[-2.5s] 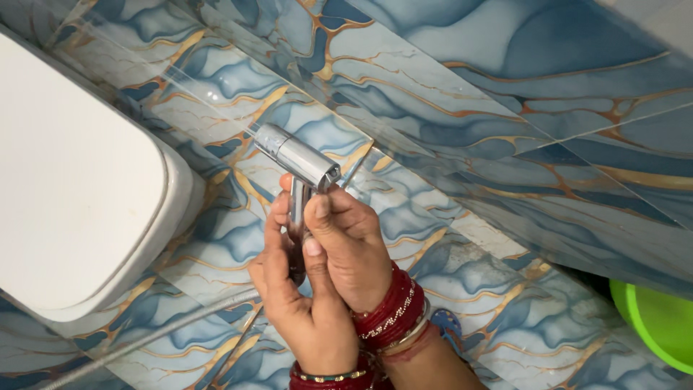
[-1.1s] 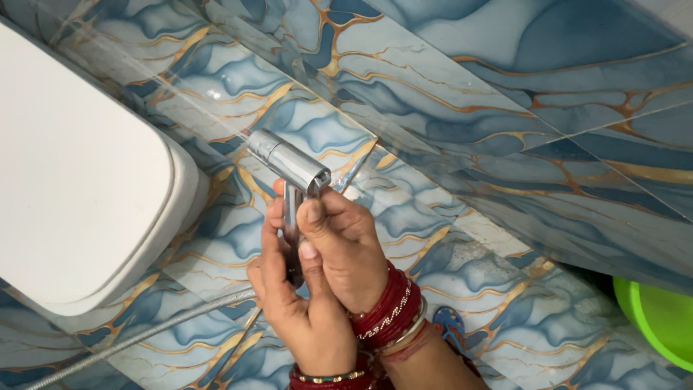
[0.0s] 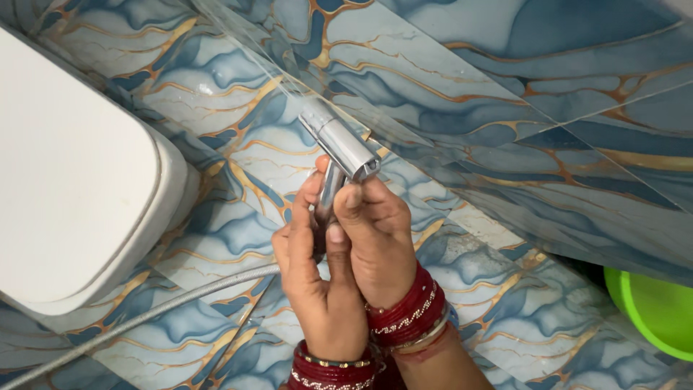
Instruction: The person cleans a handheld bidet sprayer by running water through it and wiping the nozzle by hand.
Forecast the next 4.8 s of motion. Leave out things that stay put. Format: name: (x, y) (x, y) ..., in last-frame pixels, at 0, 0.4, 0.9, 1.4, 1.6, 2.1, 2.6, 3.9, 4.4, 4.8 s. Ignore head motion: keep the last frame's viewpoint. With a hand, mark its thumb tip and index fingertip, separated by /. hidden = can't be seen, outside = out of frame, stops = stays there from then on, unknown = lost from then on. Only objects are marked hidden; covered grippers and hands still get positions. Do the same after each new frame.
chrome bidet sprayer with hose: (339, 159) (344, 187) (334, 200) (400, 240) (410, 274) (376, 381) outside outside outside outside
left hand: (334, 227)/(309, 187) (346, 249)/(323, 213) (346, 260)/(320, 227) (398, 299)/(377, 269) (409, 329)/(389, 302) outside outside outside outside outside
right hand: (346, 191)/(323, 172) (348, 214)/(329, 197) (344, 228)/(326, 216) (408, 266)/(388, 251) (417, 300)/(396, 285) outside outside outside outside outside

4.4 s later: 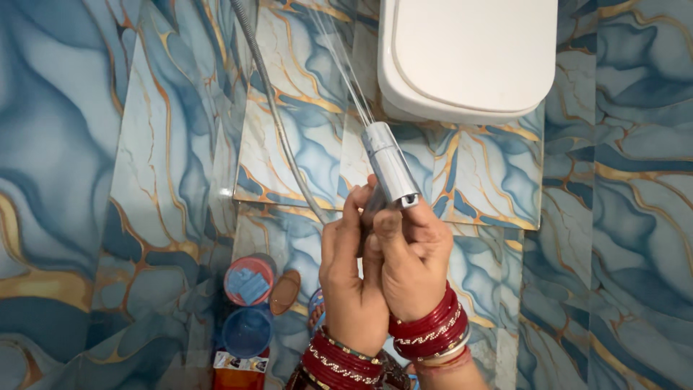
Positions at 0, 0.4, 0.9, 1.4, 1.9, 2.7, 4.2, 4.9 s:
chrome bidet sprayer with hose: (391, 177) (409, 156) (407, 139) (555, 89) (605, 103) (539, 143) (468, 167) outside
left hand: (375, 233)/(352, 188) (390, 217)/(372, 170) (388, 203)/(376, 156) (483, 180)/(464, 84) (532, 205)/(496, 119) (500, 226)/(476, 161) (468, 242)/(432, 190) outside/(682, 350)
right hand: (386, 211)/(375, 180) (405, 192)/(390, 180) (402, 174)/(389, 150) (522, 148)/(500, 113) (594, 191)/(537, 129) (539, 197)/(502, 155) (489, 215)/(456, 193) outside

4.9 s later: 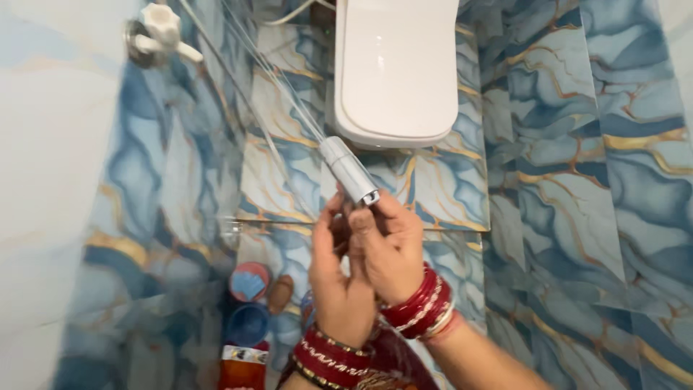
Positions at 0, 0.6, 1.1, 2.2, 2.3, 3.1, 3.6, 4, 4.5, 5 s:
chrome bidet sprayer with hose: (351, 180) (313, 302) (429, 260) (302, 347) (319, 356) outside outside outside (687, 375) (632, 306)
left hand: (356, 238)/(336, 202) (338, 388)/(297, 322) (401, 369)/(370, 290) outside/(302, 363) outside/(315, 368) outside outside outside outside/(651, 378) (592, 384)/(573, 310)
right hand: (353, 216)/(341, 207) outside/(294, 319) (423, 344)/(392, 262) outside/(302, 357) outside/(318, 364) outside outside outside outside/(618, 374) (592, 344)/(579, 306)

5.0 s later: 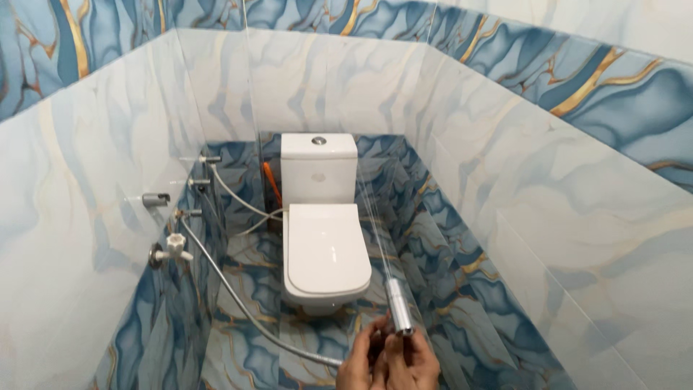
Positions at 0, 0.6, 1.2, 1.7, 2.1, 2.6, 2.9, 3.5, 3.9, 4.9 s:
chrome bidet sprayer with hose: (398, 312) (417, 357) outside outside (334, 377) (291, 311) (301, 293) (318, 284) (308, 288) (247, 345)
left hand: (386, 349)/(376, 319) outside/(398, 384) outside outside outside (279, 345)/(279, 327) (292, 323)/(291, 310) (314, 313)/(309, 299) (305, 314)/(300, 303) (249, 370)/(249, 363)
right hand: (394, 339)/(390, 325) (416, 375)/(405, 369) outside outside outside (286, 329)/(291, 329) (298, 309)/(302, 310) (313, 300)/(316, 300) (305, 306)/(307, 305) (242, 362)/(248, 357)

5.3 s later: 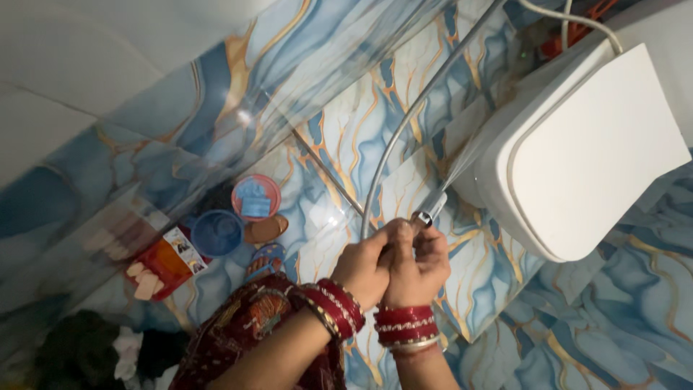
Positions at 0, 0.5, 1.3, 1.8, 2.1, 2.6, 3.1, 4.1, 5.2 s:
chrome bidet sprayer with hose: (428, 212) (419, 185) (483, 191) (468, 194) (414, 210) (388, 288) (455, 348) outside outside
left hand: (399, 246)/(404, 226) (394, 215)/(399, 190) (445, 217)/(446, 188) (437, 228)/(440, 197) (395, 249)/(394, 224) (378, 322)/(372, 298) (436, 369)/(432, 345) outside outside
right hand: (405, 228)/(412, 227) (397, 205)/(403, 203) (455, 208)/(456, 201) (448, 216)/(444, 210) (404, 231)/(392, 226) (380, 307)/(375, 294) (433, 360)/(437, 345) outside outside

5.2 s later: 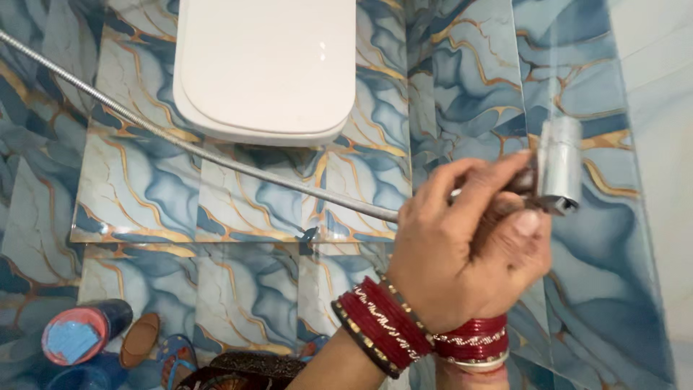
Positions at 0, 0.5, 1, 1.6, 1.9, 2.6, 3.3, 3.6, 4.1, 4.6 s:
chrome bidet sprayer with hose: (554, 170) (462, 318) (339, 333) (114, 334) outside (3, 331) (208, 285) (335, 289) (433, 364) (353, 353)
left hand: (534, 227)/(515, 168) (437, 342)/(442, 303) (317, 360)/(319, 328) (87, 378)/(92, 342) outside outside (203, 322)/(194, 289) (329, 326)/(319, 290) (425, 386)/(415, 360) (337, 373)/(332, 355)
right hand: (473, 217)/(467, 186) (429, 333)/(423, 318) (324, 350)/(327, 342) (118, 367)/(122, 354) outside (17, 368)/(26, 352) (210, 313)/(206, 304) (333, 316)/(320, 301) (417, 370)/(396, 349) (353, 371)/(332, 352)

